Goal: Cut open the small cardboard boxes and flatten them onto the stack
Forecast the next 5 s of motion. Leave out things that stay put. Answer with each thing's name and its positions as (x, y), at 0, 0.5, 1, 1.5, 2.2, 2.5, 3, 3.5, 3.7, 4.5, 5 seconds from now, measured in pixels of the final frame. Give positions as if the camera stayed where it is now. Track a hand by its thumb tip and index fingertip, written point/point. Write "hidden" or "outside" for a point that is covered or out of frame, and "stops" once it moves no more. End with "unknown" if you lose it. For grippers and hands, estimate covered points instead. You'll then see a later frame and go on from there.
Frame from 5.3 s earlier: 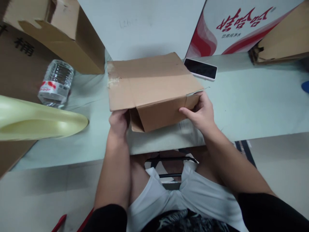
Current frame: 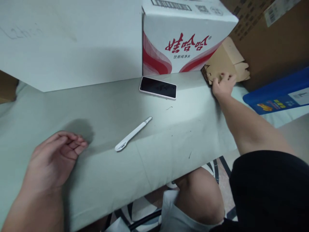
small brown cardboard box: (7, 88) (7, 88) (7, 88) outside outside hidden (30, 195) (46, 180) (57, 176) (70, 133) (106, 138)
left hand: (72, 139)/(73, 140) (72, 139)/(73, 139) (1, 159)/(20, 158) outside unknown
right hand: (217, 79)/(220, 76) (212, 84)/(213, 82) (186, 106)/(182, 108) outside (81, 198)/outside outside (156, 186)/(131, 206) (130, 178)/(137, 169) (131, 181)/(112, 164) (138, 159)/(136, 131) (121, 201)/(114, 167)

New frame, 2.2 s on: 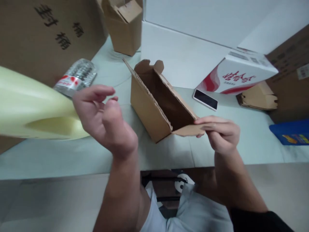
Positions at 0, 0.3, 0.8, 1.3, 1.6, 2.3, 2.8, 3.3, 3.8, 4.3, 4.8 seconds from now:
small brown cardboard box: (159, 103) (186, 129) (194, 116) (189, 116) (185, 118) (167, 105) (201, 111) (195, 113) (187, 114) (187, 114) (193, 114)
white utility knife: (189, 121) (189, 121) (189, 121) (189, 121) (189, 121) (189, 121) (189, 121) (189, 121) (189, 121) (197, 124) (283, 145)
left hand: (116, 107)/(109, 95) (138, 92)/(141, 83) (142, 90)/(148, 98) (164, 101)/(147, 92) (166, 105)/(149, 88) (136, 99)/(141, 90) (175, 119)/(168, 132) (177, 111)/(167, 94) (184, 121)/(177, 108) (182, 121)/(178, 108) (193, 121)/(184, 109)
right hand: (205, 128)/(195, 133) (229, 156)/(226, 169) (226, 142)/(220, 142) (212, 134)/(242, 118) (210, 137)/(206, 123) (208, 129)/(201, 116) (211, 141)/(217, 121) (208, 139)/(200, 134) (218, 128)/(211, 123) (199, 129)/(197, 129) (252, 137)/(259, 139)

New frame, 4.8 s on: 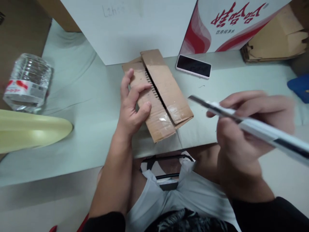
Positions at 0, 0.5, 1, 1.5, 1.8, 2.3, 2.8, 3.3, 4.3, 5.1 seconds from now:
small brown cardboard box: (157, 95) (156, 95) (156, 95) (157, 96) (155, 95) (140, 84) (145, 88) (153, 89) (157, 88) (158, 85)
white utility knife: (253, 128) (212, 147) (215, 143) (200, 109) (195, 100) (192, 100) hidden hidden hidden hidden
left hand: (153, 107)/(149, 91) (152, 107)/(149, 90) (153, 106)/(150, 90) (151, 106)/(147, 91) (149, 105)/(146, 89) (130, 98)/(121, 84) (123, 91)/(128, 90) (142, 116)/(141, 100) (130, 115)/(133, 112) (147, 116)/(146, 104)
right hand: (220, 117)/(230, 118) (185, 130)/(186, 136) (183, 130)/(188, 136) unknown

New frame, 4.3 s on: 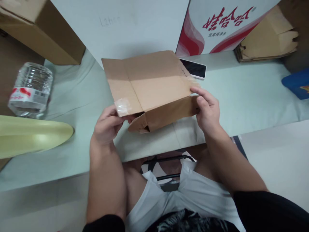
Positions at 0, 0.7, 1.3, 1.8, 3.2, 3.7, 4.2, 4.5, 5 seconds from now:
small brown cardboard box: (152, 90) (154, 87) (153, 101) (127, 95) hidden (259, 42) stops
small brown cardboard box: (48, 31) (48, 31) (48, 31) (48, 31) (48, 31) (48, 31) (48, 31) (43, 30) (59, 41)
left hand: (127, 117)/(130, 114) (144, 117)/(143, 106) unknown
right hand: (196, 97)/(189, 90) (191, 96)/(188, 89) (199, 97)/(193, 96) (186, 106)/(187, 94) unknown

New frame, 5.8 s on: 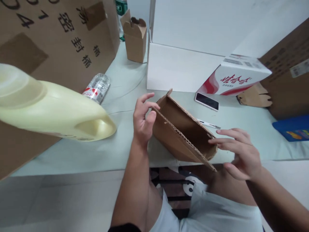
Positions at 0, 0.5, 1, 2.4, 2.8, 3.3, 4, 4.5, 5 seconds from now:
small brown cardboard box: (182, 132) (185, 118) (181, 122) (189, 120) (185, 118) (184, 119) (180, 103) (184, 115) (180, 115)
left hand: (153, 110)/(159, 112) (151, 107)/(153, 120) (168, 108)/(172, 109) unknown
right hand: (220, 159)/(217, 153) (229, 124)/(223, 113) (239, 129)/(234, 124) (244, 146)/(214, 120) (217, 126)/(224, 110) (218, 128)/(211, 117) (214, 134)/(209, 114) (211, 134)/(202, 123) (215, 124)/(206, 121)

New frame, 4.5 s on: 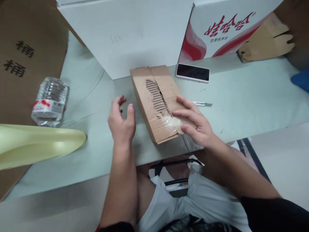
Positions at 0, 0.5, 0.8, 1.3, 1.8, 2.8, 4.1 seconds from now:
white utility knife: (202, 104) (202, 104) (191, 102) (230, 82) (219, 148) (205, 151) (221, 154)
left hand: (134, 104)/(130, 98) (155, 121)/(160, 113) (152, 121)/(159, 112) (152, 121)/(160, 112) (154, 121)/(162, 112) stops
right hand: (179, 129)/(169, 115) (191, 109)/(182, 107) (196, 108)/(192, 104) (213, 92)/(210, 88) (183, 134)/(181, 131) (178, 132)/(176, 134) (187, 135)/(183, 138)

